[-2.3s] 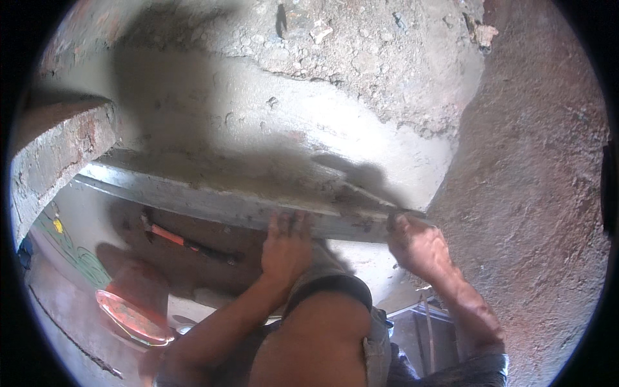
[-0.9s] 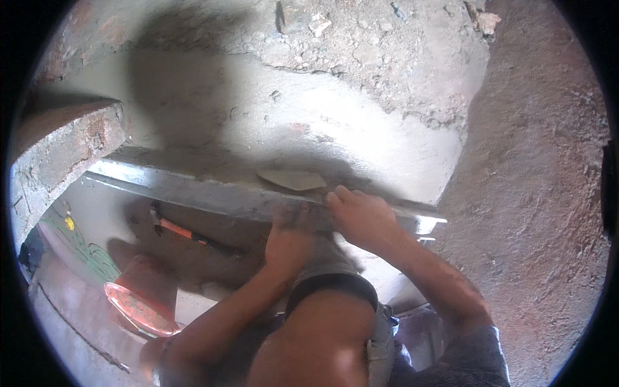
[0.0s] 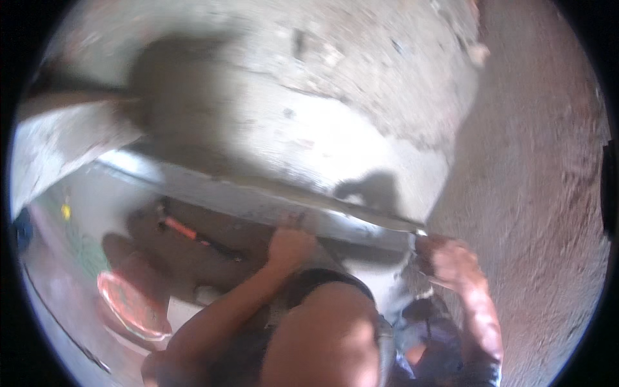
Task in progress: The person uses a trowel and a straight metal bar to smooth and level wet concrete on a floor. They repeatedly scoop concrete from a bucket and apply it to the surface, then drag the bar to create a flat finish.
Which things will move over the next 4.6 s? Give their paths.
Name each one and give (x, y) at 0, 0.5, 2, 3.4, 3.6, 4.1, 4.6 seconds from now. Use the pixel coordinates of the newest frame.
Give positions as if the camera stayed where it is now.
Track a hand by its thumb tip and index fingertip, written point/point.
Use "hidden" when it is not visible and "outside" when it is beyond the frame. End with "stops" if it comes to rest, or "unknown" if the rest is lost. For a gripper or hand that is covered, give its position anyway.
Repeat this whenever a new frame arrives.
steel trowel with wooden handle: (387, 222) (111, 284) (132, 253) (441, 179) (399, 206) (396, 221) (398, 213)
orange plastic bucket: (135, 298) (135, 298) (136, 277) (146, 274) stops
left hand: (310, 242)/(315, 220) (122, 333)/(118, 326) (116, 309)/(117, 291) (321, 252)/(333, 228) stops
right hand: (426, 255)/(425, 243) (121, 277)/(114, 268) (153, 275)/(156, 254) (442, 219)/(442, 222) (420, 240)/(427, 235) (424, 252)/(428, 246) (423, 233)/(426, 225)

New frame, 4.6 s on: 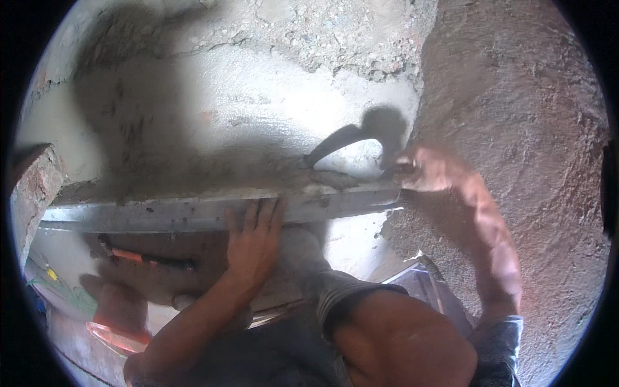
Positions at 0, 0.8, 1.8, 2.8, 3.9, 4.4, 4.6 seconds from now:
steel trowel with wooden handle: (356, 162) (430, 100) (386, 184) (320, 191) (415, 190) (433, 187) (408, 199)
left hand: (272, 231)/(279, 200) (273, 230)/(281, 198) (277, 229)/(284, 198) (282, 228)/(288, 197) (281, 229)/(285, 197) (272, 232)/(277, 201) (285, 229)/(291, 196)
right hand: (396, 184)/(398, 169) (456, 153)/(462, 146) (421, 222)/(418, 210) (352, 247)/(356, 244) (452, 225)/(448, 215) (453, 235)/(453, 227) (439, 237)/(438, 232)

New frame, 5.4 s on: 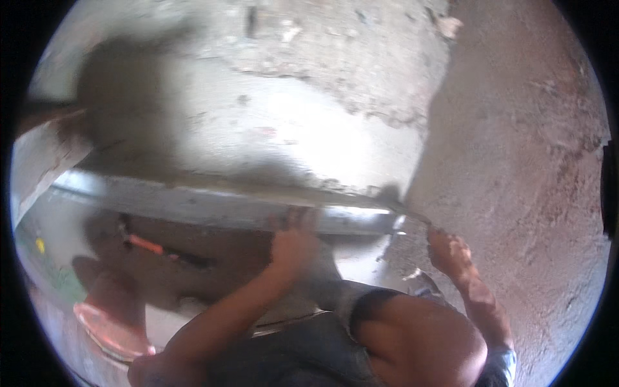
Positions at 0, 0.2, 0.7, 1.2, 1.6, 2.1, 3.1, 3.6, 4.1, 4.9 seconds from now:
steel trowel with wooden handle: (404, 211) (366, 213) (381, 317) (336, 378) (341, 382) (391, 303) (398, 234) (395, 209) (394, 186) (395, 207)
orange plastic bucket: (114, 317) (114, 317) (114, 317) (144, 347) (337, 335) (377, 302) (369, 302) stops
left hand: (311, 236)/(315, 211) (321, 237)/(324, 212) (74, 312)/(71, 301) outside outside (390, 300)/(392, 280) (308, 247)/(333, 227) (290, 235)/(305, 218) (298, 240)/(311, 216) (319, 237)/(324, 215)
right hand: (438, 246)/(434, 238) (413, 257)/(413, 240) (367, 353)/(376, 345) outside outside (383, 322)/(379, 322) (368, 273)/(372, 279) (380, 205)/(368, 201) (377, 178)/(366, 183) (393, 180)/(382, 183)

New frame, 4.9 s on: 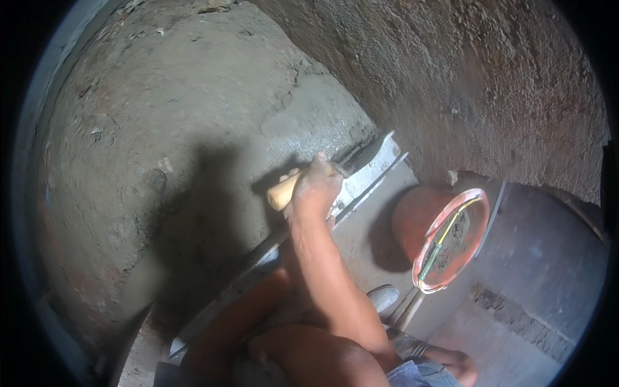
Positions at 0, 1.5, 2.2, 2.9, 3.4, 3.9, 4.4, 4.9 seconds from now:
steel trowel with wooden handle: (354, 161) (377, 161) (382, 132) (381, 150) (374, 166) (387, 146) (383, 141) (388, 131)
left hand: (333, 240)/(328, 216) (338, 245)/(339, 219) stops
right hand: (323, 150)/(322, 160) (407, 188)/(410, 183) (419, 155)/(419, 157) (420, 174)/(424, 173) (413, 188)/(415, 186) (422, 172)/(424, 168) (414, 160)/(422, 157) (424, 150)/(429, 148)

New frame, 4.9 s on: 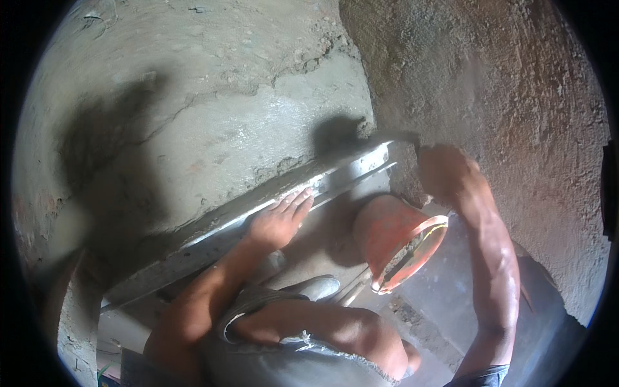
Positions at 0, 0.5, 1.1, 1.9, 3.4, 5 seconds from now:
steel trowel with wooden handle: (397, 136) (392, 133) (376, 138) (361, 153) (342, 167) (341, 171)
left hand: (299, 223)/(308, 196) (298, 221)/(309, 198) (298, 222)/(309, 198) (309, 220)/(322, 198) (304, 220)/(311, 198) (299, 218)/(312, 198)
right hand: (423, 168)/(425, 167) (417, 165)/(416, 161) (400, 170)/(399, 170) (407, 196)/(408, 191) (363, 220)/(365, 217) (360, 218)/(364, 207)

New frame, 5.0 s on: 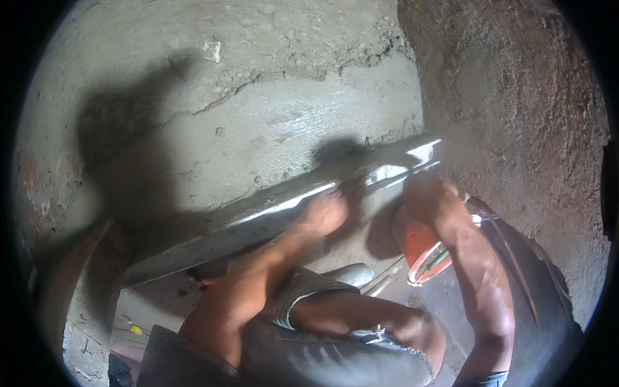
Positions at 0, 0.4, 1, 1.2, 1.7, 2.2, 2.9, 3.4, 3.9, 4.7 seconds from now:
steel trowel with wooden handle: (392, 158) (295, 202) (440, 138) (439, 126) (440, 129) (361, 177) (376, 160) (436, 133) (320, 192) (429, 133)
left hand: (342, 202)/(356, 183) (360, 206)/(368, 182) (345, 200)/(359, 180) (345, 201)/(359, 180) (349, 201)/(363, 182) (363, 202)/(367, 189) (346, 202)/(357, 182) (350, 201)/(364, 180) (354, 197)/(358, 181) (343, 200)/(357, 181)
right hand: (407, 203)/(410, 194) (340, 246)/(344, 229) (470, 171)/(469, 169) (458, 162)/(459, 162) (458, 172)/(457, 168) (386, 228)/(385, 225) (415, 189)/(415, 179) (465, 172)/(466, 173) (355, 235)/(361, 229) (452, 161)/(454, 162)

